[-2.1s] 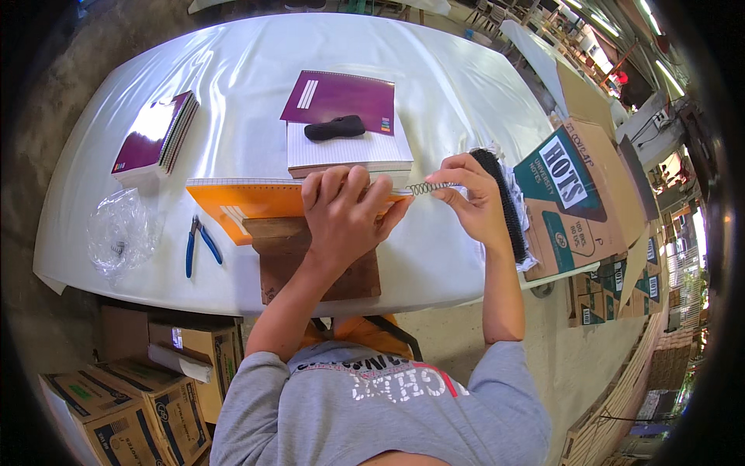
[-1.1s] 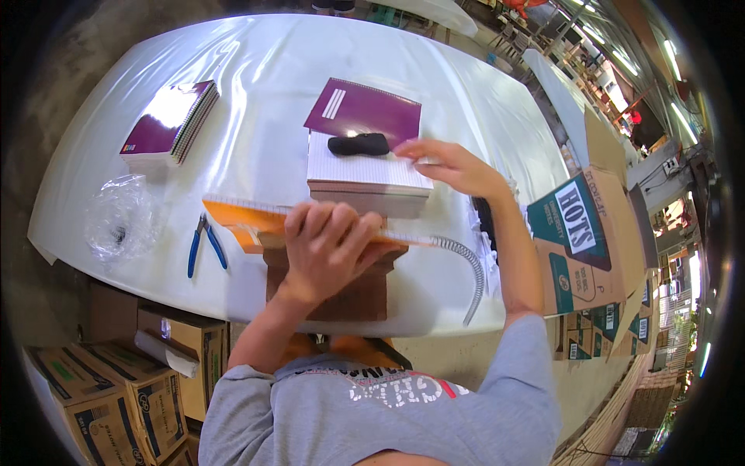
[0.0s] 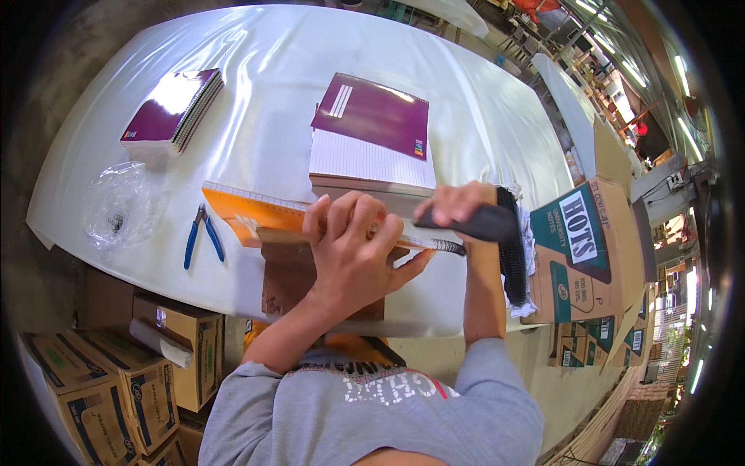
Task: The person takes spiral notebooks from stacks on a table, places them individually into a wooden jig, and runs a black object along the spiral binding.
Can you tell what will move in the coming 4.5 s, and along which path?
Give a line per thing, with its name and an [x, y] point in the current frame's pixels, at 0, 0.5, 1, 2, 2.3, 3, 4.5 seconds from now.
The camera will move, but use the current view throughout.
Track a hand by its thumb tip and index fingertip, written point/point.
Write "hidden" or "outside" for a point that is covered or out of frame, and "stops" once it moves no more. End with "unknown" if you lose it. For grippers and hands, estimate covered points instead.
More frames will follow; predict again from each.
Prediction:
orange notebook: [279, 217] [281, 217] [280, 215] [342, 219] [334, 221] [302, 221] [310, 226]
black rubber tool: [475, 221] [463, 234] [422, 211] [431, 189] [446, 218] [354, 225] [306, 152]
black spiral coil: [448, 247] [436, 238] [455, 245] [455, 236] [410, 229] [393, 241] [327, 217]
left hand: [423, 248]/[390, 234] [421, 241]/[387, 235] [421, 243]/[393, 198] [367, 216]/[316, 171] [343, 214]/[294, 203] [324, 221]/[263, 205] [301, 220]/[220, 187]
right hand: [477, 220]/[465, 222] [452, 233]/[447, 226] [422, 213]/[412, 204] [404, 204]/[397, 193] [417, 206]/[415, 204] [349, 215]/[341, 208] [283, 170]/[276, 154]

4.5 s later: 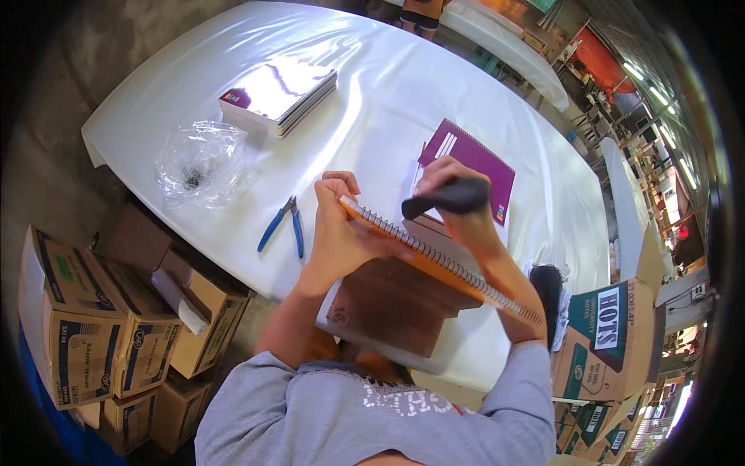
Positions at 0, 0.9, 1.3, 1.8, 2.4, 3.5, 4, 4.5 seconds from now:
orange notebook: [419, 259] [458, 259] [469, 248] [447, 118] [336, 279] [358, 283] [322, 309] [311, 310]
black rubber tool: [448, 198] [491, 223] stops
wooden jig: [393, 305] [393, 305] [393, 305] [407, 293] [473, 348] stops
black spiral coil: [436, 256] [470, 239] [498, 206] [449, 24] [264, 246] [286, 269] [266, 288] [243, 300]
left hand: [406, 249]/[349, 194] [404, 180]/[399, 187] [381, 129]/[383, 160] [233, 31]/[267, 50] [289, 120]/[316, 154] [263, 196]/[283, 190] [248, 220]/[256, 211] [205, 245]/[214, 231]
right hand: [418, 203]/[420, 188] [517, 231]/[532, 210] [479, 248]/[474, 226] [458, 304]/[476, 281] [427, 272]/[449, 238] [413, 277]/[420, 259] [408, 324]/[402, 295] [391, 301]/[403, 282]

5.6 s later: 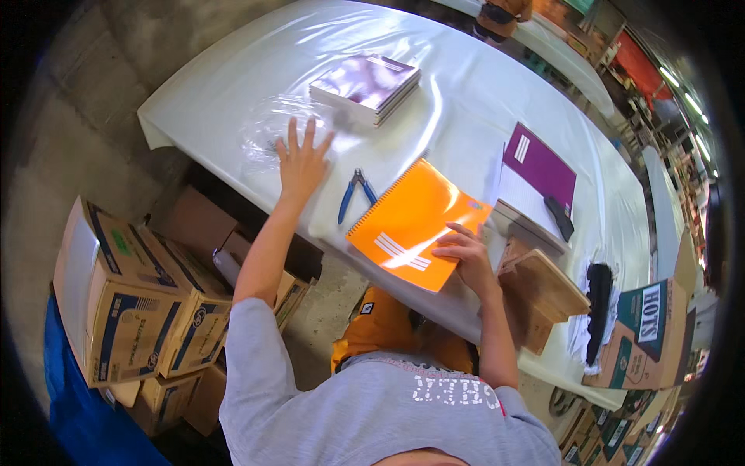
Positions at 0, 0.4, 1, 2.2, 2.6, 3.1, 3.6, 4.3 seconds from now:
orange notebook: [417, 225] [414, 205] [440, 216] stops
purple notebook: [539, 169] [539, 169] [539, 169] [635, 176] [601, 287] [543, 298] [593, 247] [587, 207]
blue-handled pliers: [356, 192] [349, 188] [318, 172] stops
clear plastic bag: [283, 132] [264, 127] stops
left hand: [324, 158]/[330, 136] [357, 189]/[357, 174] [458, 188]/[446, 152] [567, 141]/[525, 95] [544, 259]/[549, 229] [485, 282]/[489, 258] [503, 250]/[511, 220] [510, 241]/[501, 208]
right hand: [449, 251]/[438, 252] [447, 238]/[437, 233] [584, 197]/[580, 199] [658, 211]/[668, 207] [599, 328]/[625, 313] [541, 334]/[559, 326] [599, 306]/[613, 298] [613, 270]/[628, 254]

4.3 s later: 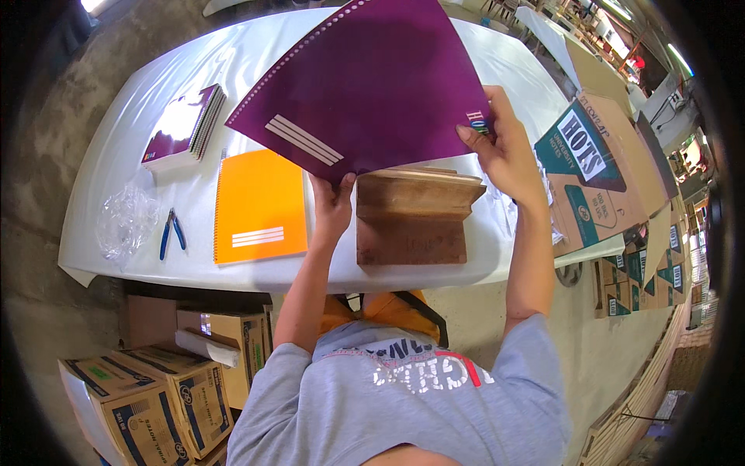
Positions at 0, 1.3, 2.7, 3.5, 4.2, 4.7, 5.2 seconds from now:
purple notebook: [367, 93] [410, 161] [404, 172] [420, 174] [391, 167] [387, 173] [387, 171]
left hand: [350, 176]/[322, 153] [331, 169]/[295, 139] [343, 197]/[336, 177] [387, 166]/[344, 111] [490, 197]/[472, 190] [485, 197]/[475, 194] [493, 201]/[477, 189]
right hand: [463, 129]/[469, 101] [468, 184]/[514, 141] [447, 211]/[460, 184] [510, 173]/[515, 163] [546, 195]/[539, 172] [516, 199]/[517, 184] [511, 194]/[514, 180]

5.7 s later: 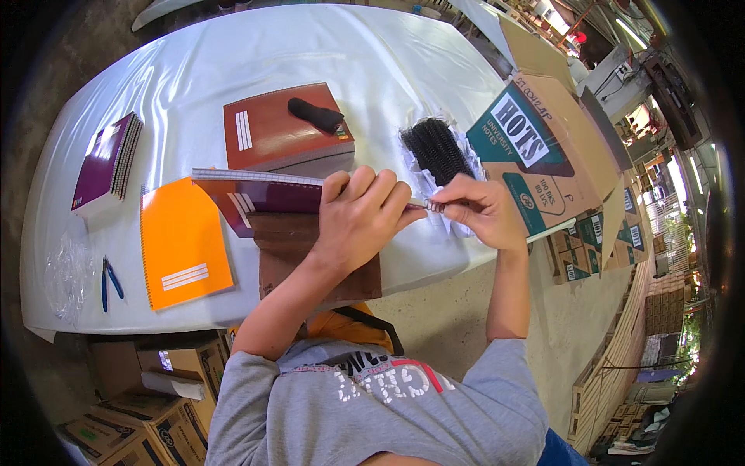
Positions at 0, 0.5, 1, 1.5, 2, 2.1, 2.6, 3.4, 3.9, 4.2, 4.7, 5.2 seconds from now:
purple notebook: [293, 196] [259, 191] [255, 200] [249, 193] [251, 196] [248, 202] [244, 203] [263, 196] [266, 194] [318, 211] [323, 212] [317, 217]
black rubber tool: [315, 115] [315, 115] [315, 115] [315, 115] [315, 115] [315, 115] [313, 110] [418, 198] [416, 172] [413, 191] [411, 174] [336, 202]
black spiral coil: [445, 206] [426, 225] [427, 238] [434, 248] [435, 259] [442, 262] [436, 248] [437, 250] [434, 242] [408, 216] [400, 211] [376, 212]
left hand: [414, 213]/[395, 204] [371, 223]/[337, 205] [373, 229]/[343, 199] [367, 225]/[336, 202] [368, 235]/[342, 201] [367, 240]/[339, 200] [363, 230]/[333, 193] [394, 237]/[351, 205] [395, 233]/[353, 166] [329, 202]/[283, 162] [327, 201]/[280, 172] [323, 212]/[277, 182]
right hand: [440, 212]/[435, 199] [417, 231]/[423, 216] [415, 251]/[412, 222] [431, 221]/[417, 223] [408, 224]/[398, 204] [391, 165]/[377, 147] [330, 117]/[325, 93] [408, 199]/[403, 194] [407, 185]/[397, 176] [394, 184]/[392, 171] [403, 155]/[409, 148] [357, 165]/[347, 160]

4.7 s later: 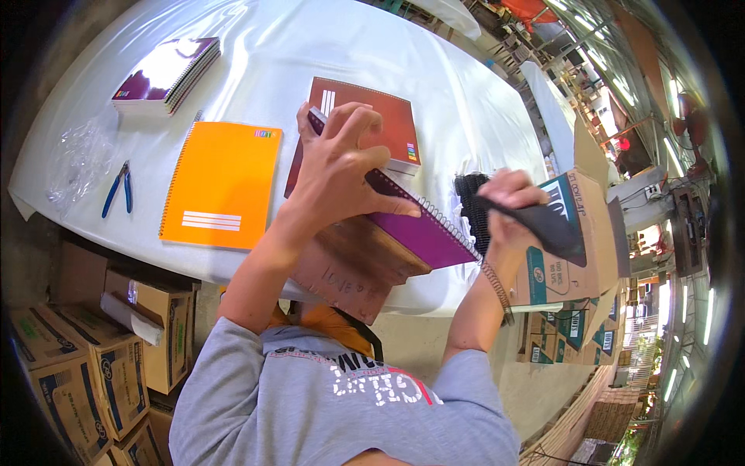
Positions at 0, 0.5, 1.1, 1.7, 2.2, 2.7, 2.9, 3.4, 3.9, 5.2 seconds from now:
purple notebook: [402, 219] [396, 222] [388, 204] [379, 206] [377, 207] [382, 207] [398, 198] [407, 164] [400, 225] [238, 268]
black rubber tool: [538, 226] [482, 222] [419, 145] [367, 134] [349, 124] [378, 111] [380, 131] stops
black spiral coil: [468, 245] [450, 238] [428, 211] [410, 207] [392, 198] [397, 196] [418, 177] [381, 147] [312, 206] [163, 262]
left hand: [409, 211]/[377, 167] [403, 220]/[372, 175] [380, 188]/[340, 103] [368, 182]/[313, 116] [362, 187]/[312, 121] [370, 179]/[314, 121] [385, 149]/[320, 95] outside [308, 95]/[336, 115] [132, 180]/[152, 179]
right hand: [492, 203]/[499, 200] [445, 193]/[444, 186] [421, 173]/[416, 156] [379, 154]/[370, 136] [362, 145]/[352, 129] [390, 133]/[387, 111] [391, 170]/[394, 140] [427, 123]/[405, 110] [465, 208]/[475, 180] [296, 252]/[255, 211]

